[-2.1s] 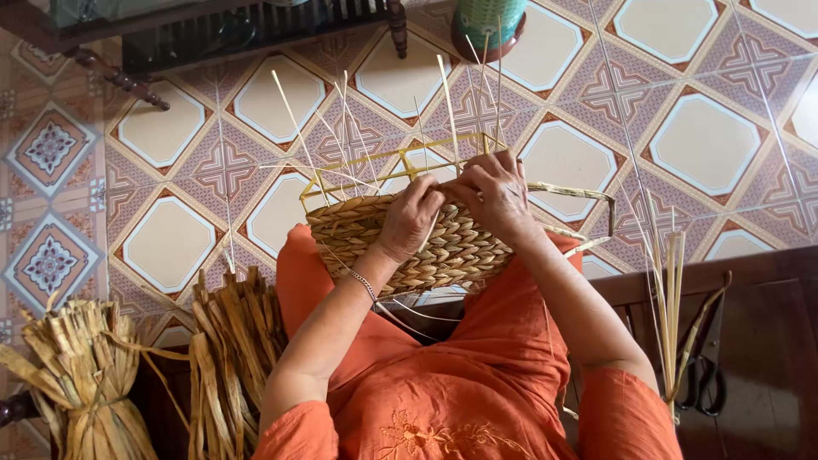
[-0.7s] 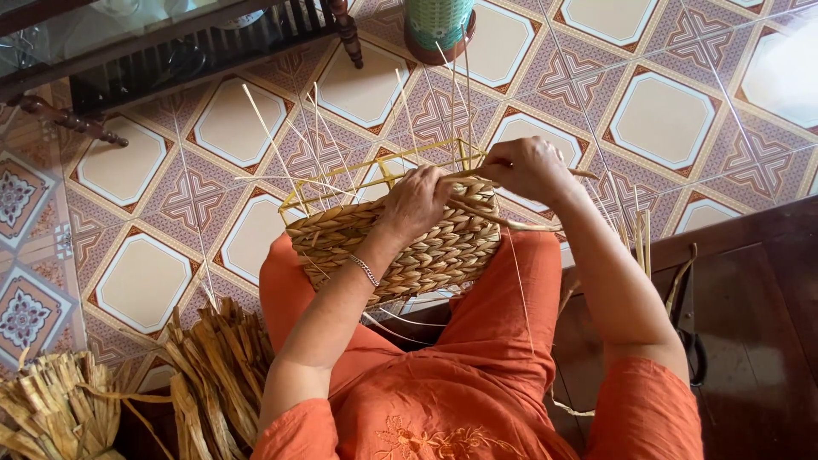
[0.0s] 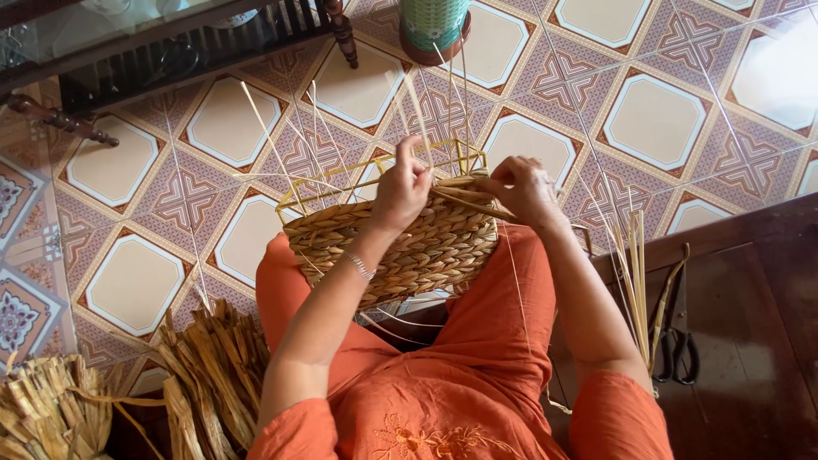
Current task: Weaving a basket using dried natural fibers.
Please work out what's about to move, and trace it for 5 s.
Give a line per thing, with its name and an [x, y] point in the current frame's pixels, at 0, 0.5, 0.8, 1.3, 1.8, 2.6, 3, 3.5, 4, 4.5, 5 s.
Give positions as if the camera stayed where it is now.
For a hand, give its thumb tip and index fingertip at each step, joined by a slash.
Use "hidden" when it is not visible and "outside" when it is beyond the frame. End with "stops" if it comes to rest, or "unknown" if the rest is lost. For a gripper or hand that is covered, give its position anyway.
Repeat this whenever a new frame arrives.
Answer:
dried fiber strand: hidden hidden hidden hidden [199, 347] [329, 190] [381, 179] [387, 181] hidden hidden hidden
left hand: [428, 166]/[419, 144] [293, 223]/[293, 230] [302, 206]/[300, 222] [240, 294]/[233, 289] [232, 323]/[225, 325] [427, 183]/[423, 168] [417, 199]/[420, 199] [433, 188]/[431, 185] [437, 176]/[444, 171] [457, 210]/[447, 201] [450, 186]/[451, 174]
right hand: [479, 185]/[499, 182] [487, 177]/[493, 183] [499, 185]/[505, 192] [498, 184]/[514, 185] [523, 175]/[534, 167] [680, 112]/[700, 81] [450, 189]/[455, 182] [439, 208]/[450, 198] [465, 205]/[472, 197] [468, 182]/[468, 178] [469, 186]/[473, 183]

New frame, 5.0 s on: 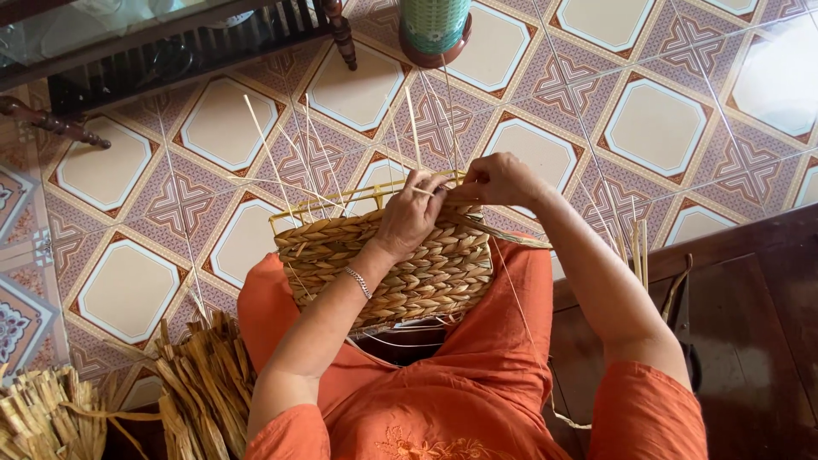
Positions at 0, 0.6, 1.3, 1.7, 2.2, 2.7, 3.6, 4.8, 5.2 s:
left hand: [442, 193]/[443, 180] [437, 173]/[439, 154] [447, 209]/[460, 178] [470, 196]/[453, 195] [440, 192]/[445, 196] [448, 171]/[444, 129] [451, 180]/[444, 163] [445, 213]/[452, 215] [451, 209]/[463, 185]
right hand: [461, 192]/[465, 189] [509, 198]/[529, 207] [482, 179]/[478, 179] [488, 180]/[486, 186] [457, 191]/[484, 183] [483, 219]/[495, 201] [456, 189]/[445, 159] [467, 182]/[469, 176] [471, 180]/[471, 175]

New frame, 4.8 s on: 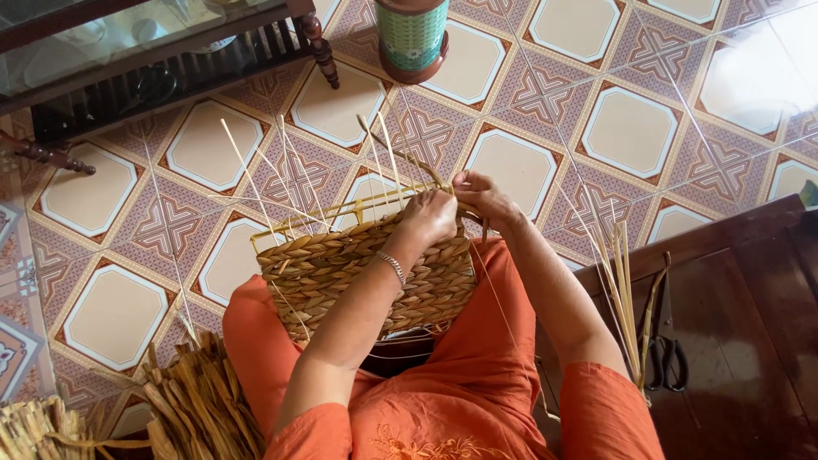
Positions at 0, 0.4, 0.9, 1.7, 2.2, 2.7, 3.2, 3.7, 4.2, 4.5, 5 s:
left hand: [433, 224]/[439, 225] [437, 220]/[448, 196] [379, 198]/[377, 189] [379, 209]/[371, 219] [379, 209]/[374, 213] [384, 204]/[380, 211] [386, 209]/[376, 184] [464, 190]/[473, 182] [434, 201]/[441, 197] [428, 204]/[435, 198] [421, 200]/[435, 197]
right hand: [453, 193]/[454, 186] [457, 190]/[457, 185] [462, 181]/[456, 190] [483, 168]/[479, 163] [491, 167]/[489, 165] [502, 166]/[500, 166] [627, 110]/[612, 117] [570, 148]/[568, 126] [481, 222]/[469, 224] [459, 209]/[462, 195] [471, 183]/[471, 185]

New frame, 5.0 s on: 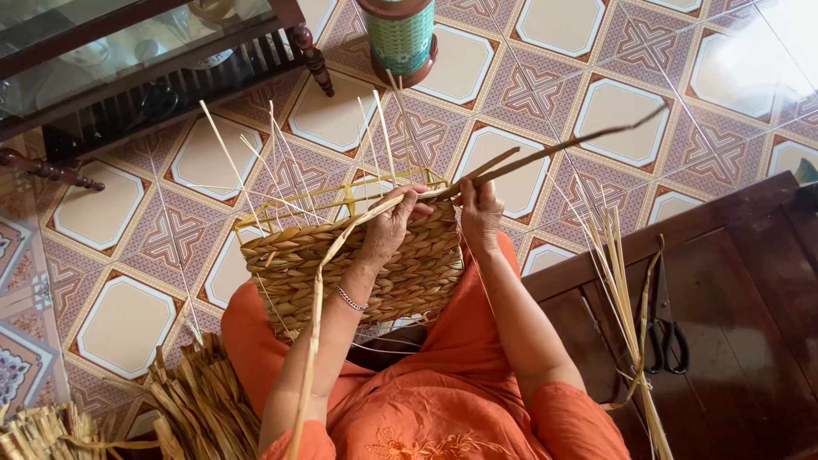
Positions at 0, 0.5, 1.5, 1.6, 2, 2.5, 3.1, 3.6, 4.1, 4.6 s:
left hand: [415, 193]/[429, 192] [438, 233]/[460, 224] [424, 190]/[443, 177] [425, 187]/[435, 182] [426, 191]/[425, 188] [436, 202]/[445, 191] [464, 196]/[471, 180] [460, 214]/[465, 201] [478, 272]/[497, 235] [439, 228]/[433, 178]
right hand: [465, 179]/[465, 180] [454, 181]/[464, 179] [450, 184]/[443, 185] [450, 184]/[445, 185] [448, 187]/[457, 180] [455, 188]/[458, 182] [496, 176]/[473, 162] [474, 174]/[466, 172] [459, 173]/[463, 175] [449, 180]/[451, 170]

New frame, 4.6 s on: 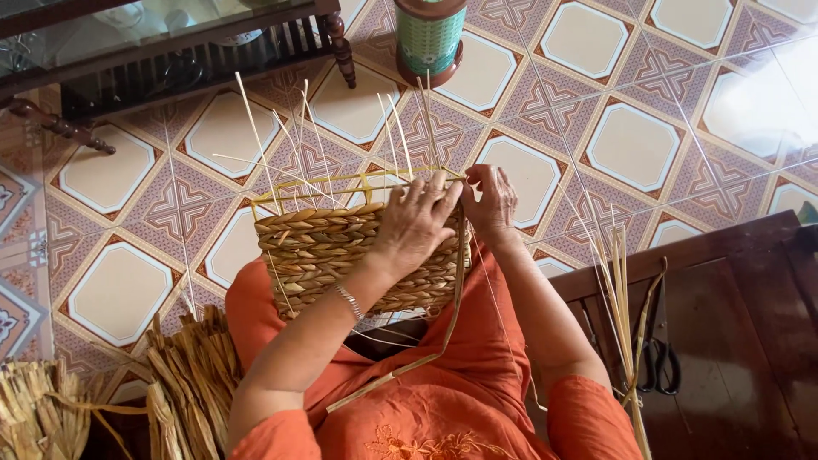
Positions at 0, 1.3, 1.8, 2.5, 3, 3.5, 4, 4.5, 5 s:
dried fiber strand: hidden hidden hidden hidden hidden hidden hidden [155, 408] [280, 251]
left hand: [453, 228]/[455, 178] [402, 199]/[400, 190] [452, 235]/[435, 205] [431, 171]/[431, 166] [433, 209]/[431, 195] [409, 205]/[412, 200] [250, 252]/[247, 248] [184, 343]/[177, 342] [343, 226]/[337, 220]
right hand: [465, 183]/[469, 173] [446, 194]/[449, 192] [439, 180]/[436, 180] [449, 187]/[450, 173] [436, 190]/[439, 192] [437, 186]/[437, 184] [439, 184]/[439, 181] [435, 189]/[436, 184] [438, 191]/[440, 190]

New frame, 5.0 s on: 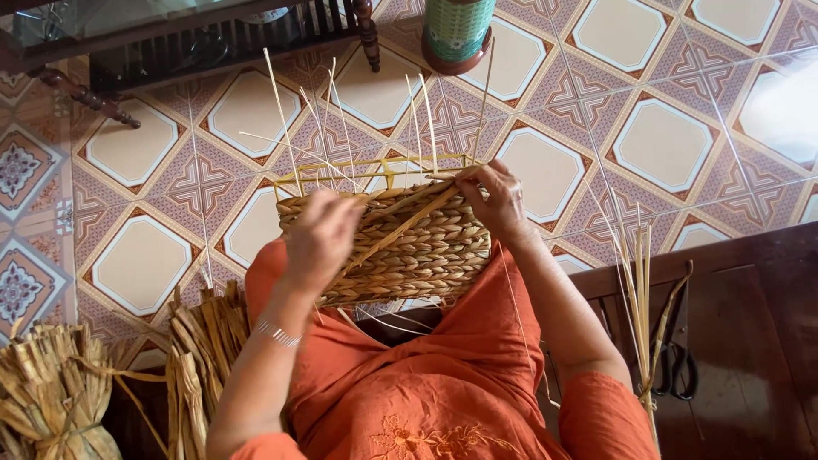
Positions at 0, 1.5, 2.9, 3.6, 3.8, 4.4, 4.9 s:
dried fiber strand: [300, 230] [383, 211] hidden hidden hidden hidden hidden
left hand: [364, 209]/[358, 202] [398, 253]/[405, 241] [391, 188]/[393, 181] [385, 207]/[383, 202] [384, 167]/[383, 155] [433, 181]/[424, 176] [410, 193]/[410, 169]
right hand: [460, 180]/[463, 179] [449, 170]/[445, 171] [446, 176]/[446, 179] [446, 190]/[426, 176] [430, 179]/[427, 179] [440, 181]/[438, 172] [432, 184]/[428, 183]

